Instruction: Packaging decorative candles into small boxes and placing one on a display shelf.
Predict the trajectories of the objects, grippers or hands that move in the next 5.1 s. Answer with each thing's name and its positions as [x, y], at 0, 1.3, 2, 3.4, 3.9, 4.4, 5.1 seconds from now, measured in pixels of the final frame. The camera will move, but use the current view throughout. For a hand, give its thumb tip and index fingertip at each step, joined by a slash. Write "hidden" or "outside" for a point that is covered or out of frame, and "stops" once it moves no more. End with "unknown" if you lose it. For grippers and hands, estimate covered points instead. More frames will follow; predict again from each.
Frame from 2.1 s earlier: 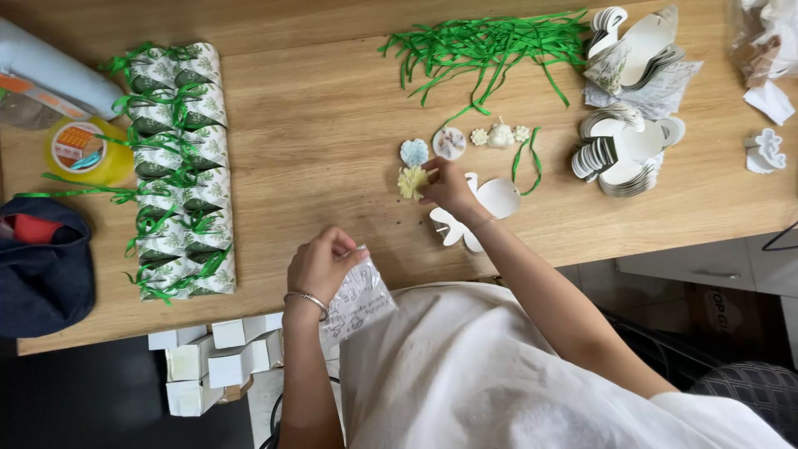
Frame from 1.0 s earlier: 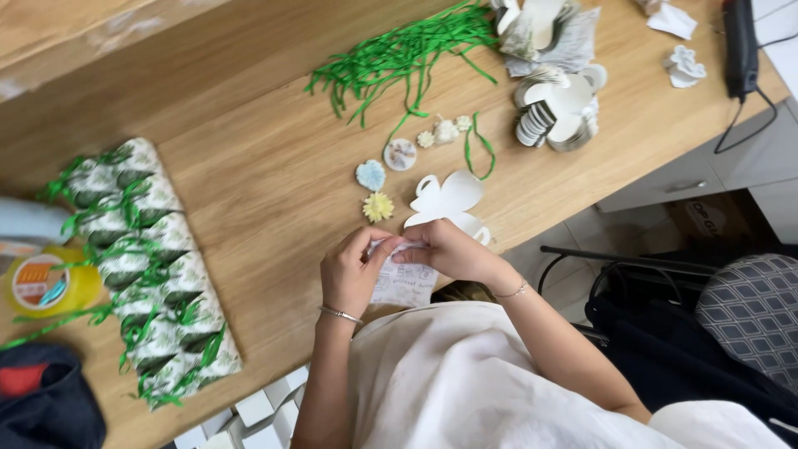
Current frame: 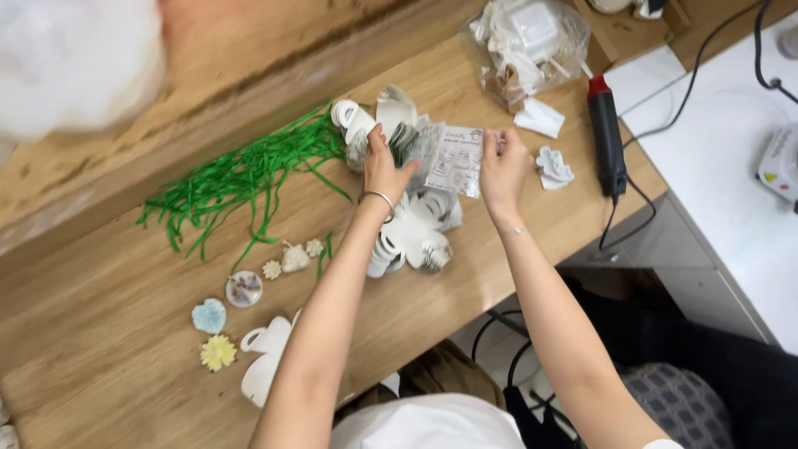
small printed plastic bag: [454, 160] [398, 176] hidden hidden hidden hidden hidden
leaf-print petal gift box: [268, 358] [276, 357] [267, 342] [395, 273] [419, 213] [394, 244] [391, 234]
left hand: [416, 160]/[378, 124] [240, 332]/[242, 325] [248, 389]/[237, 372] [329, 261]/[319, 283] [370, 275]/[371, 244] [362, 277]/[356, 232] [374, 252]/[367, 213]
right hand: [487, 129]/[489, 136] [341, 282]/[335, 274] [282, 359]/[280, 328] [415, 315]/[387, 288] [407, 247]/[405, 227] [390, 274]/[379, 241] [397, 270]/[383, 242]

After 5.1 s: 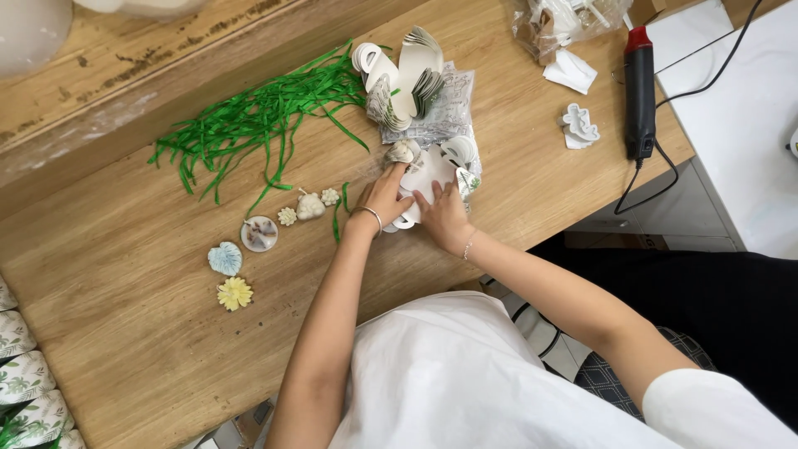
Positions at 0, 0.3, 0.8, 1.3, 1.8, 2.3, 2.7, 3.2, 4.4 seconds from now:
leaf-print petal gift box: [65, 442] [65, 442] [65, 442] [65, 442] [65, 442] [80, 448] [119, 444] [286, 295] [316, 270]
green ribbon: outside outside outside outside outside outside outside [264, 291] [317, 272]
left hand: [411, 198]/[406, 158] [411, 197]/[397, 164] [335, 275]/[331, 257] [306, 343]/[304, 329] outside/[74, 443] outside outside [247, 325]/[243, 317] [302, 296]/[285, 290]
right hand: [430, 218]/[417, 189] [417, 213]/[410, 180] [417, 209]/[398, 180] [429, 201]/[408, 179] [275, 378]/[257, 355] outside/[182, 438] [207, 439]/[199, 410] [285, 318]/[278, 295] [350, 251]/[347, 235]

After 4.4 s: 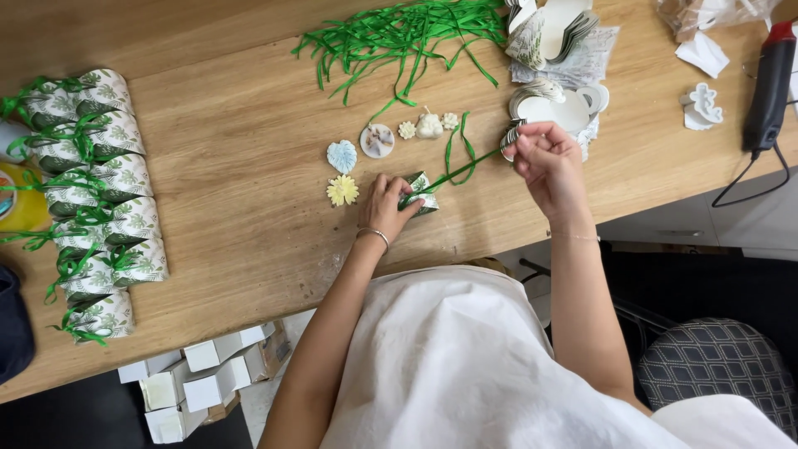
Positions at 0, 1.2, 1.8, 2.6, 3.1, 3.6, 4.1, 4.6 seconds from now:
leaf-print petal gift box: [419, 195] [415, 189] [415, 189] [416, 187] [408, 198] [408, 198] [404, 189] [410, 188]
green ribbon: [459, 171] [413, 176] [441, 213] [459, 213] [427, 86] hidden hidden hidden
left hand: [422, 202]/[407, 193] [413, 187]/[405, 183] [424, 207]/[404, 169] [444, 207]/[447, 201] [337, 103]/[344, 114] [348, 72]/[300, 34] [412, 220]/[389, 168] [418, 209]/[405, 165]
right hand: [515, 145]/[513, 131] [421, 191]/[432, 188] [494, 148]/[492, 144] [482, 198]/[470, 210] [519, 63]/[521, 81] [453, 21]/outside [402, 202]/[410, 163] [417, 190]/[424, 183]

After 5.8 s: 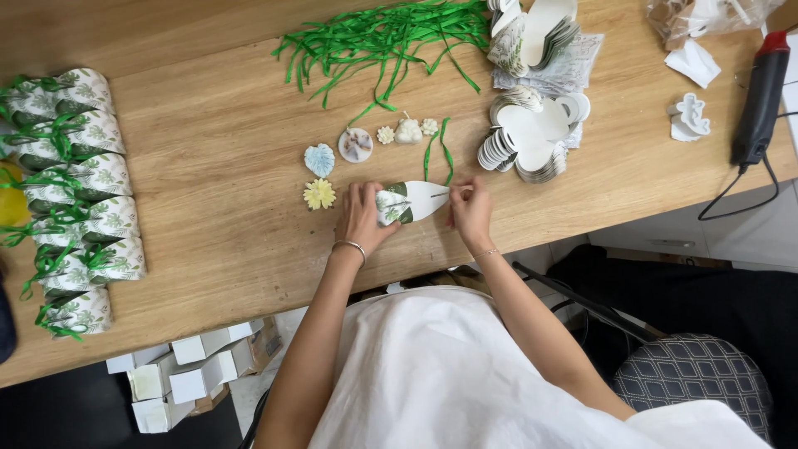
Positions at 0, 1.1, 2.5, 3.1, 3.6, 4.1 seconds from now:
small printed plastic bag: hidden [381, 203] [448, 196] [501, 190] [483, 195] [454, 190]
blue star candle: hidden hidden [443, 200] [494, 191] [478, 199] [447, 192]
left hand: [396, 227]/[380, 187] [393, 220]/[366, 203] [425, 183]/[425, 160] [493, 177]/[481, 160] [473, 183]/[461, 172] [441, 174]/[424, 160]
right hand: [452, 187]/[456, 189] [413, 210]/[410, 207] [452, 200]/[462, 170] [518, 184]/[517, 170] [507, 187]/[510, 171] [504, 188]/[500, 187]

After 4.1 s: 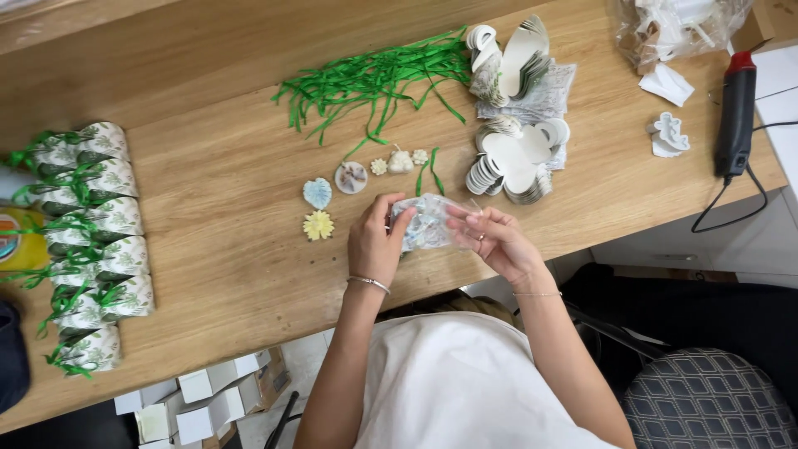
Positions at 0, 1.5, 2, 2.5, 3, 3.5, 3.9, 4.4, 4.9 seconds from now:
leaf-print petal gift box: [387, 244] [387, 244] [387, 244] [387, 244] [387, 244] [386, 246] [385, 250] [357, 282] [357, 289]
small printed plastic bag: [426, 222] [377, 246] [392, 237] [332, 275] [355, 326] [373, 322] [375, 325] [352, 366] [349, 367]
blue star candle: [420, 223] [372, 245] [422, 229] [436, 185] [417, 176] [405, 181] [386, 188] [356, 218] [359, 218]
left hand: [412, 208]/[398, 196] [350, 236]/[349, 234] [365, 228]/[359, 229] [299, 267]/[300, 264] [339, 258]/[355, 273] [385, 280]/[362, 244] [375, 278]/[360, 262] [345, 313]/[334, 298] [347, 311]/[330, 289]
right hand: [473, 217]/[470, 217] [414, 239]/[404, 229] [436, 226]/[427, 216] [461, 182]/[446, 175] [439, 177]/[416, 165] [428, 184]/[405, 164] [406, 196]/[389, 167] [369, 218]/[367, 208] [367, 225]/[364, 207]

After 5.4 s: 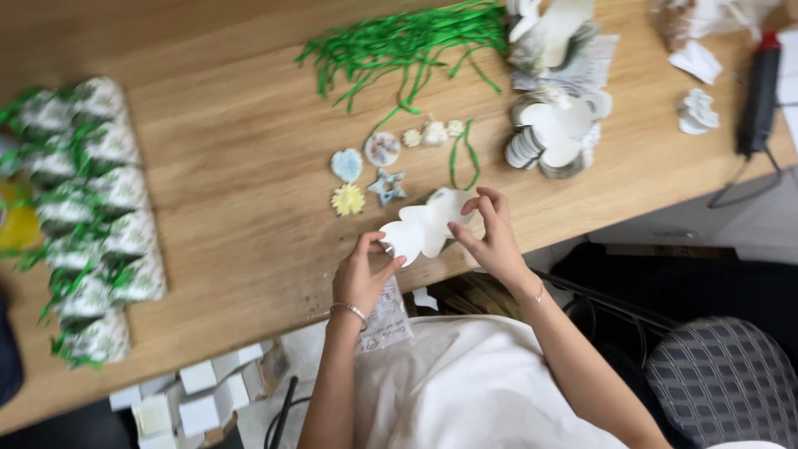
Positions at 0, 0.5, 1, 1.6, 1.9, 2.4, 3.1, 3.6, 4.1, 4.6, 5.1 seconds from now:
leaf-print petal gift box: [428, 226] [531, 194] [599, 123] [597, 114] [588, 126] [568, 127] [599, 106] [677, 49] stops
small printed plastic bag: [385, 317] [451, 291] [528, 185] [566, 172] [559, 172] [521, 164] [538, 156] [621, 115] [626, 105] [613, 77] [632, 124]
left hand: [405, 259]/[383, 238] [492, 237]/[469, 204] [546, 116]/[545, 79] [559, 115]/[568, 94] [561, 122]/[571, 107] [533, 111]/[529, 108] [550, 98]/[536, 91] [607, 34]/[597, 52] [635, 60]/[606, 80] [591, 49]/[569, 73] [644, 127]/[631, 103]
right hand: [451, 229]/[465, 210] [573, 207]/[558, 199] [605, 170]/[599, 142] [580, 176]/[578, 143] [580, 185]/[575, 162] [572, 182]/[561, 158] [588, 167]/[581, 142] [623, 118]/[622, 97] [659, 85]/[660, 77] [661, 90]/[655, 65] [648, 116]/[638, 116]

